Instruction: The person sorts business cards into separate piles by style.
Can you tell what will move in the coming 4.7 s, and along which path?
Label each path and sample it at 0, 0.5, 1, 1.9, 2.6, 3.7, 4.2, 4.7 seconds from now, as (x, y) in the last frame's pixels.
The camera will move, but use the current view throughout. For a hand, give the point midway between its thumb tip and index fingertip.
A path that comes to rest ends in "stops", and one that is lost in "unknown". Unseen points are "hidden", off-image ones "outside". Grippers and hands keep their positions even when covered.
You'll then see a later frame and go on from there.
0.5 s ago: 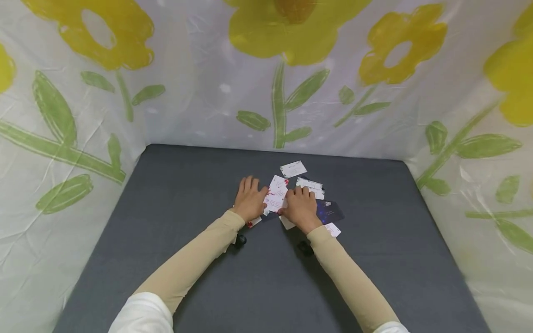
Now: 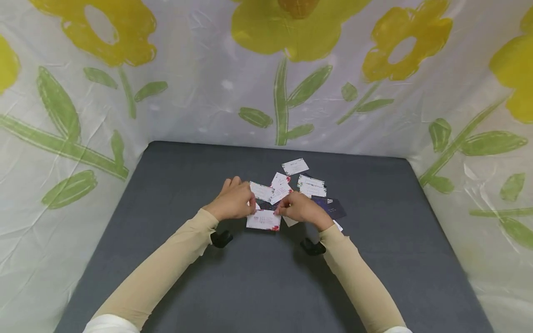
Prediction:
white card with red flowers: (263, 220) (251, 249) stops
white card with red flowers: (252, 215) (252, 215) (252, 215) (249, 208) (250, 215) (247, 217) (249, 200) (258, 234)
left hand: (248, 212) (234, 239) (233, 241) (236, 209) (239, 213) (237, 214) (239, 197) (244, 224)
right hand: (272, 215) (261, 241) (258, 240) (252, 213) (252, 218) (252, 215) (255, 195) (265, 225)

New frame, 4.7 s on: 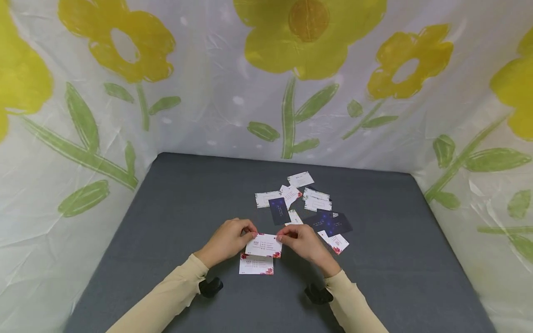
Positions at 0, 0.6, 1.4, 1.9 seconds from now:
white card with red flowers: (264, 245) (256, 262) stops
left hand: (251, 235) (242, 253) (248, 236) (280, 193)
right hand: (271, 237) (264, 253) (270, 237) (285, 188)

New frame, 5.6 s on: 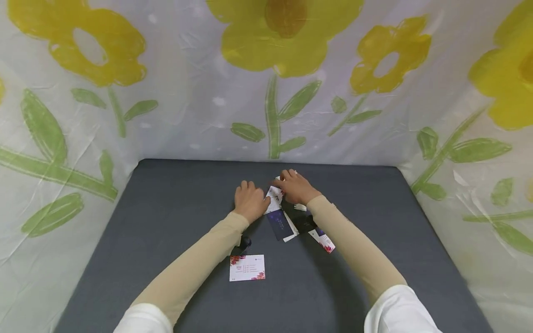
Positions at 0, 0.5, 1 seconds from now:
white card with red flowers: (275, 194) (278, 195) (278, 180)
left hand: (259, 199) (269, 192) (267, 185)
right hand: (273, 188) (269, 187) (278, 178)

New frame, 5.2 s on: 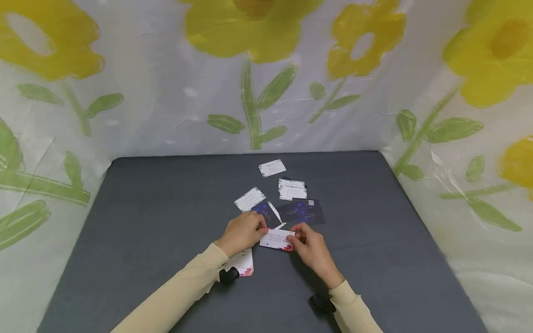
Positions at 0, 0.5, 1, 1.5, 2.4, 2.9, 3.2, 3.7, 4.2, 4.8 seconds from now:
white card with red flowers: (277, 240) (236, 256) (226, 267) (226, 266) (235, 272) stops
navy blue business card: (266, 215) (266, 215) (266, 215) (266, 215) (268, 218) (265, 218) (268, 226) (281, 260) stops
left hand: (261, 230) (224, 245) (215, 256) (216, 256) (260, 211) (254, 208) (255, 220) (269, 252) stops
right hand: (284, 234) (252, 243) (244, 253) (245, 255) (269, 223) (269, 217) (275, 221) (288, 250) stops

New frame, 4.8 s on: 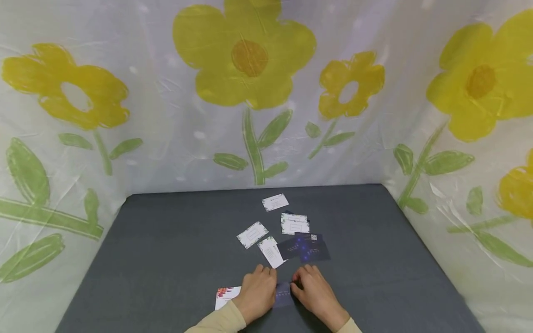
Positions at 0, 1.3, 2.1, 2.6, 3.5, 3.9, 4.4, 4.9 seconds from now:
navy blue business card: (289, 248) (296, 243) (285, 264) (282, 295) (282, 294) (288, 292) stops
left hand: (267, 284) (284, 242) (269, 254) (265, 285) (265, 282) (269, 276) (294, 242) (298, 250)
right hand: (288, 283) (293, 241) (293, 255) (291, 283) (292, 281) (291, 281) (315, 245) (318, 246)

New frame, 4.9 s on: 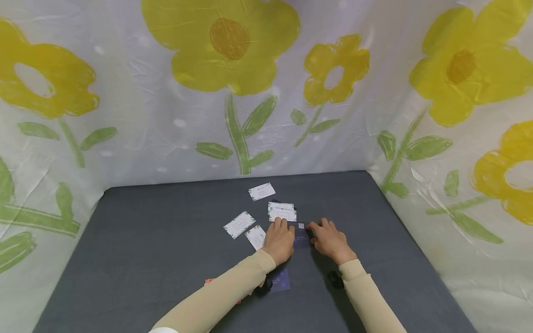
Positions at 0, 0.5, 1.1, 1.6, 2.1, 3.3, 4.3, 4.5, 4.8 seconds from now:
navy blue business card: (302, 239) (302, 236) (279, 245) (273, 281) (271, 282) (271, 289) stops
dark business card with QR code: (300, 227) (300, 227) (300, 227) (300, 227) (300, 227) (294, 228) (296, 219) (288, 223) (274, 262)
left hand: (286, 239) (286, 236) (259, 240) (254, 272) (253, 272) (279, 225) (281, 212) (274, 217) (263, 252)
right hand: (304, 234) (305, 233) (288, 233) (282, 269) (280, 271) (298, 225) (299, 217) (296, 218) (287, 246)

